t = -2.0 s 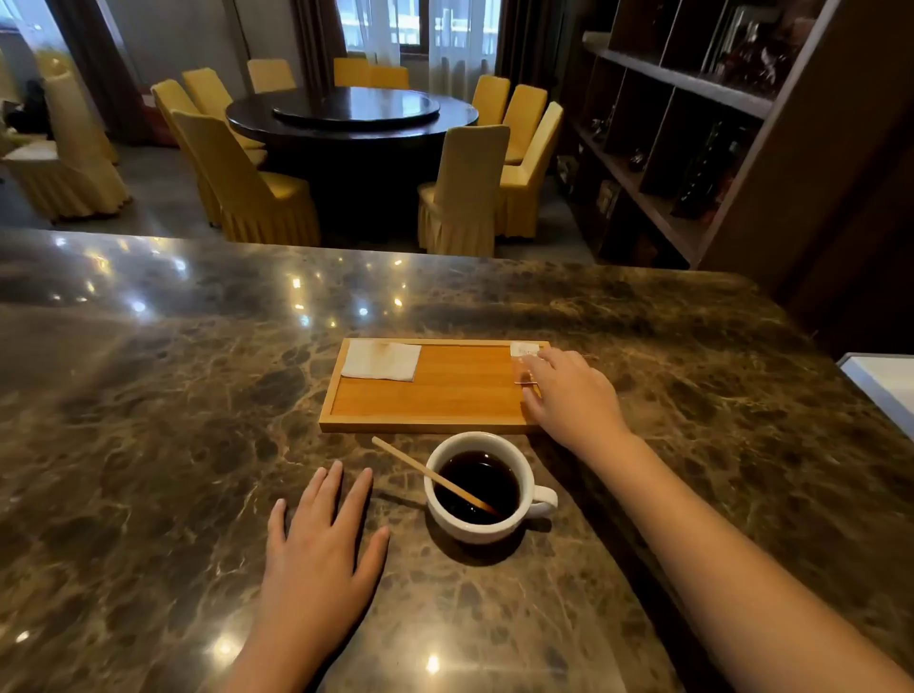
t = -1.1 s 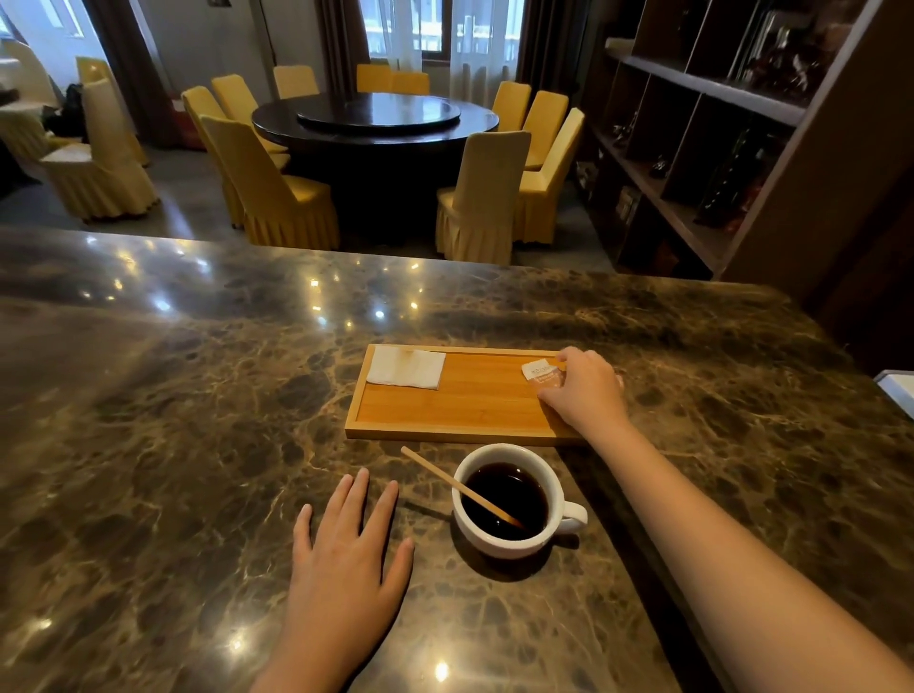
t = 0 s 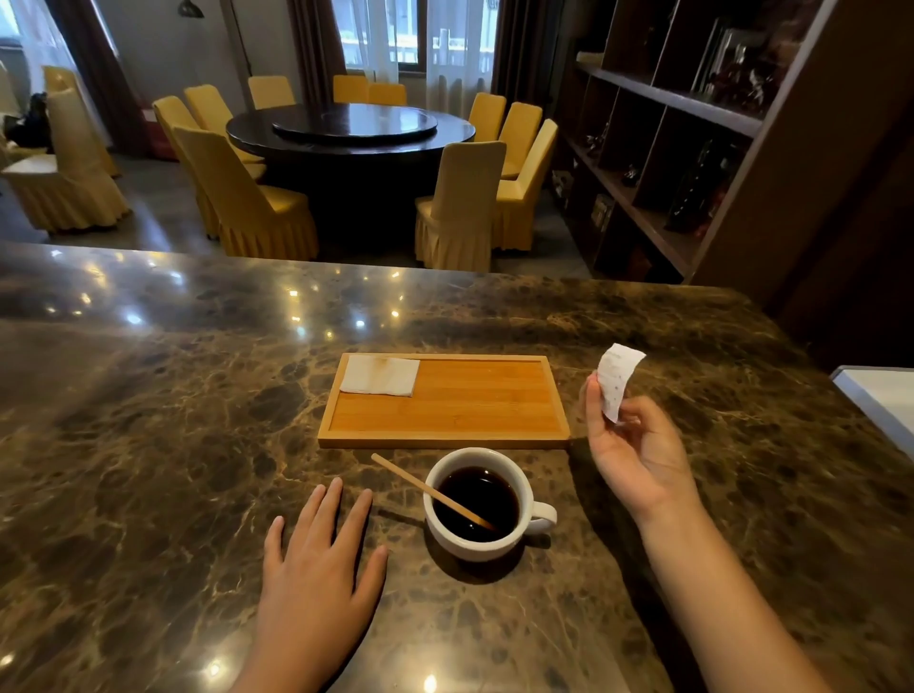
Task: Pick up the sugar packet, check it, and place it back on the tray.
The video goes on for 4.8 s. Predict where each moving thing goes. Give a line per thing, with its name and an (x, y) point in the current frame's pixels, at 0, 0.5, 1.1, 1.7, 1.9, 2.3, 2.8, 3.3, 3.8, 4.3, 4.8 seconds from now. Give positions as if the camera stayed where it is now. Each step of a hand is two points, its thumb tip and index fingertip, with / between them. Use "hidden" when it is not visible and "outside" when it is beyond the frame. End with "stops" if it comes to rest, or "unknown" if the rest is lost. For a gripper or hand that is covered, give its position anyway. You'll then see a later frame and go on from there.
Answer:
white and orange sugar packet: (615, 380) (608, 365) (548, 414) (514, 457) (513, 457) (515, 451) (580, 393) (562, 360) (520, 365) (516, 367) (522, 380)
right hand: (623, 408)/(605, 370) (608, 385)/(590, 372) (548, 433)/(553, 402) (521, 459)/(515, 415) (522, 461)/(515, 415) (528, 450)/(523, 416) (586, 431)/(561, 400) (565, 373)/(572, 385) (519, 382)/(528, 386) (516, 389)/(510, 371) (513, 367)/(508, 350)

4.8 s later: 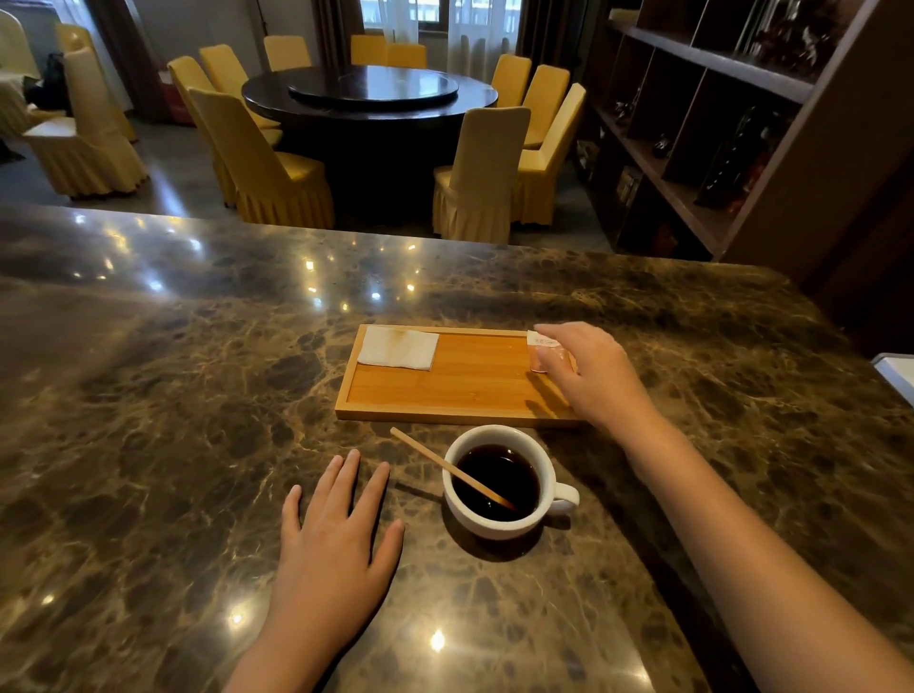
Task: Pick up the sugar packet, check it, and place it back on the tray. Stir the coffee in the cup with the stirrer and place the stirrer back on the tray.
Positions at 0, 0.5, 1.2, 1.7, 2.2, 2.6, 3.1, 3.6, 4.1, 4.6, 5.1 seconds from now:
wooden stirrer: (451, 469) (444, 472) (566, 453) (543, 444) (555, 486) (541, 462) (552, 484) (572, 474) (539, 459) (546, 483) (612, 426)
right hand: (537, 343)/(533, 326) (404, 453)/(406, 446) (583, 436)/(578, 430) (573, 435)/(566, 430) (577, 467)/(569, 469) (566, 459)/(557, 451) (566, 461)/(558, 465) (598, 465)/(580, 456) (571, 459)/(557, 448) (582, 464)/(572, 460) (660, 392)/(648, 388)

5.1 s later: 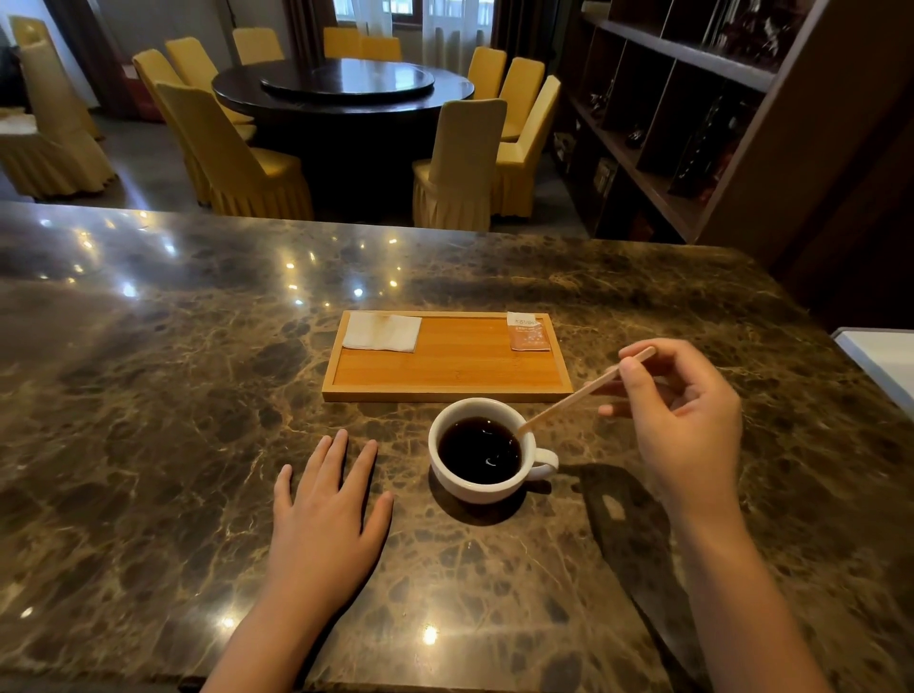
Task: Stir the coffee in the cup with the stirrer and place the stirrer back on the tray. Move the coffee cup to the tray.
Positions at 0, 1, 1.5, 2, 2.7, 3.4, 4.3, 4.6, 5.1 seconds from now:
wooden stirrer: (586, 390) (376, 318) (371, 355) stops
white coffee cup: (481, 450) (481, 450) (481, 450) (481, 450) (482, 451) (489, 450) (469, 310) (459, 321) (461, 322)
right hand: (627, 355)/(616, 351) (380, 353)/(363, 341) (370, 395)/(367, 382) (399, 375)/(391, 355) (538, 463)/(528, 463) (545, 435)/(531, 446) (515, 305)/(504, 314) (503, 313)/(495, 324) (504, 311)/(496, 322)

